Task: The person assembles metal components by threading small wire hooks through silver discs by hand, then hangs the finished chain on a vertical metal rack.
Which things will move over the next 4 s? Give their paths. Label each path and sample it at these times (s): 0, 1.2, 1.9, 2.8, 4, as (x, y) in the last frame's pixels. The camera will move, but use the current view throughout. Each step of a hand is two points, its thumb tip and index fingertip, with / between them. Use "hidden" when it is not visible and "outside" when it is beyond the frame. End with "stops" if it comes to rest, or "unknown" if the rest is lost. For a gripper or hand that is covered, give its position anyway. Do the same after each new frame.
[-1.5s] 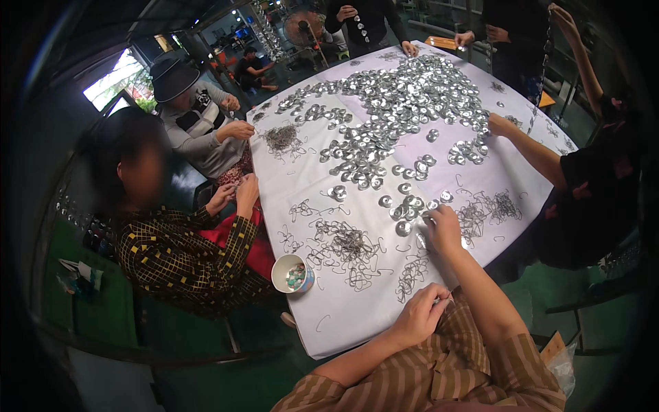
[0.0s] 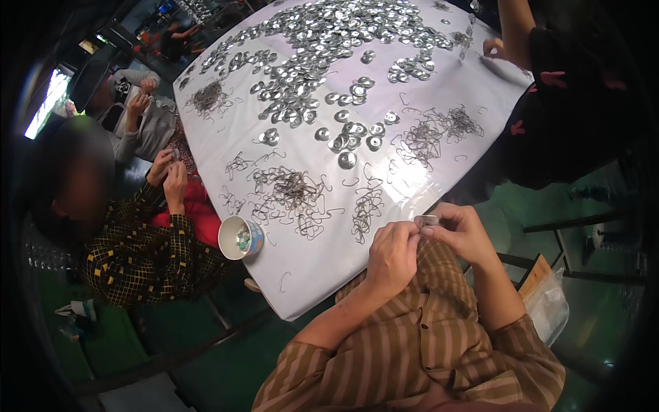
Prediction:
left hand: (415, 235)/(413, 229) (352, 205)/(353, 202) (407, 225)/(409, 219) (407, 227)/(406, 222) (323, 206)/(323, 208)
right hand: (425, 228)/(424, 228) (428, 224)/(425, 220) (425, 225)/(424, 223) (412, 182)/(398, 163) (440, 227)/(429, 185)

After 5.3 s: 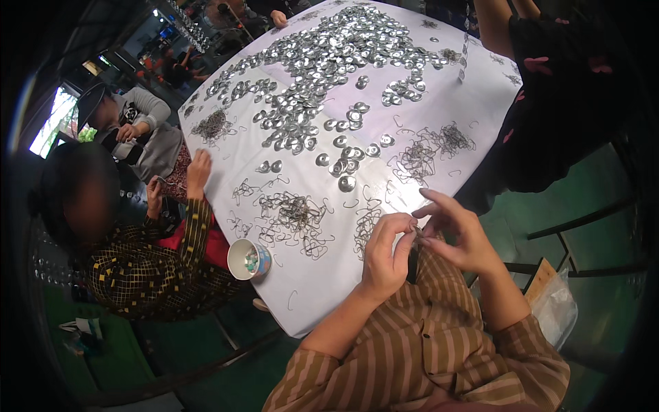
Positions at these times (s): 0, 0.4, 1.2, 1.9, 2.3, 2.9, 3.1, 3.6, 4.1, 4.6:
chain of silver discs and wire hooks: (419, 233) (422, 243) (415, 234) (418, 230) (433, 225) (443, 220) (439, 225) (439, 232) (456, 215) (618, 265)
silver disc: (386, 140) (387, 139) (407, 189) (421, 224) (436, 220) (450, 215) (446, 220) (447, 228) (462, 218) hidden
small wire hook: hidden hidden hidden hidden hidden (373, 218) (429, 219) (430, 216) hidden hidden
left hand: (409, 231)/(409, 227) (412, 249)/(415, 244) (410, 238)/(409, 234) (374, 232)/(374, 226) (326, 241)/(326, 241) (371, 221)/(370, 217) (427, 227)/(425, 222) (430, 214)/(427, 215) (450, 219)/(458, 212) (410, 210)/(409, 198)
right hand: (426, 240)/(422, 192) (389, 151)/(392, 143) (413, 195)/(408, 181) (429, 233)/(433, 227) (443, 227)/(447, 223) (451, 224)/(453, 219) (447, 231)/(451, 225) (446, 239)/(450, 231) (449, 230)/(456, 218) unknown

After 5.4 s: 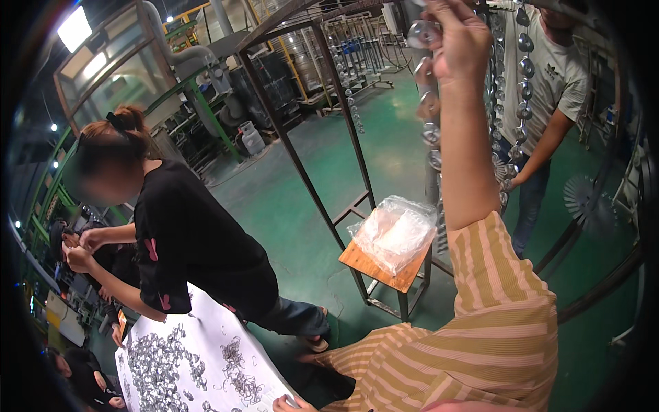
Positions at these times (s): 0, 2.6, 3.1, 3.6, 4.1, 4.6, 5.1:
left hand: (290, 396)/(282, 396) (310, 400)/(297, 398) outside outside outside outside outside
right hand: outside (278, 242)/(270, 232) outside/(262, 411) outside/(255, 408) outside/(262, 411) outside outside

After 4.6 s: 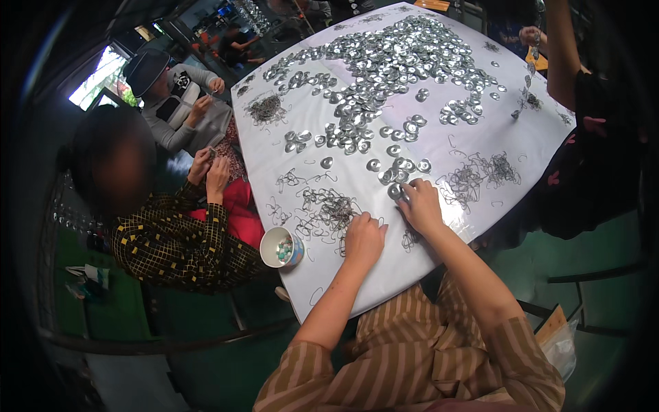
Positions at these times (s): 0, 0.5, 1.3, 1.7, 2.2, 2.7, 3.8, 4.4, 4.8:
chain of silver discs and wire hooks: hidden hidden (388, 215) (398, 206) (419, 204) (435, 201) (460, 203) (460, 209) (459, 212)
silver disc: (395, 192) (406, 205) (388, 215) hidden hidden hidden hidden hidden hidden
left hand: (380, 229)/(376, 228) (386, 218)/(385, 217) (382, 214)/(381, 214) (392, 214)/(389, 211) (348, 216)/(344, 207) (354, 217)/(356, 210) (346, 232)/(346, 232) (350, 258)/(345, 258) (344, 258)/(342, 256)
right hand: (401, 203)/(402, 185) (406, 212)/(411, 209) (398, 190)/(409, 183) (402, 207)/(405, 201) (425, 207)/(426, 200) (439, 205)/(440, 197) (467, 208)/(468, 200) (467, 214)/(469, 207) (466, 217)/(469, 209)

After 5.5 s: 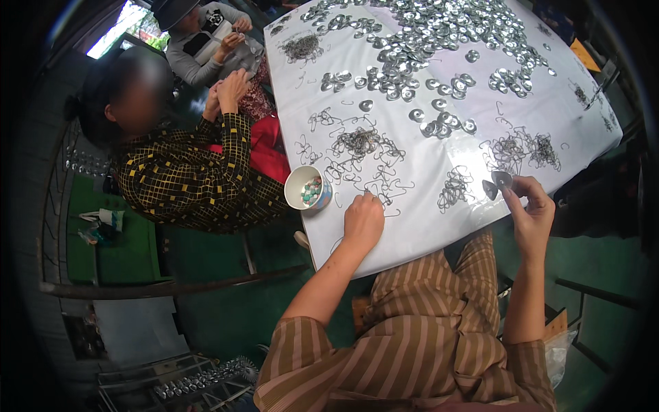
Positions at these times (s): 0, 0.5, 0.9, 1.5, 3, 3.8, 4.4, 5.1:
chain of silver discs and wire hooks: (496, 184) (499, 186) (493, 187) (477, 198) (459, 181) (475, 175) (491, 183) (526, 203)
left hand: (375, 211)/(374, 210) (355, 219)/(355, 221) (365, 211)/(365, 212) (468, 200)/(464, 198) (456, 184)/(455, 181) (466, 188)/(468, 184) (424, 130)/(416, 113) (414, 90)/(398, 79)
right hand: (506, 191)/(510, 184) (506, 195)/(510, 187) (497, 197)/(501, 190) (485, 211)/(490, 203) (473, 150)/(469, 151) (479, 183)/(479, 177) (498, 185)/(501, 176) (536, 207)/(539, 195)

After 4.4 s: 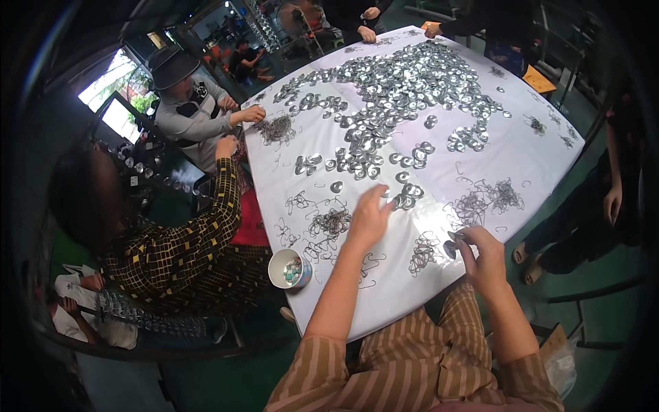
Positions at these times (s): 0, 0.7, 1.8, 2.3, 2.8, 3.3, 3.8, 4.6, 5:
chain of silver discs and wire hooks: (453, 243) (487, 253) (480, 269) (471, 260) (446, 250) (437, 258) (414, 251) (457, 255) (486, 287)
left hand: (389, 205)/(380, 190) (378, 163)/(362, 154) (401, 227)/(402, 220) (367, 204)/(367, 207) (438, 248)/(437, 245) (429, 247)/(427, 246) (405, 248)/(405, 245) (443, 257)/(442, 247) (403, 245)/(400, 232)
right hand: (460, 243)/(461, 235) (497, 254)/(498, 242) (492, 268)/(494, 261) (482, 258)/(482, 254) (457, 252)/(457, 247) (446, 259)/(447, 254) (438, 220)/(441, 216) (469, 255)/(472, 252) (497, 284)/(499, 283)

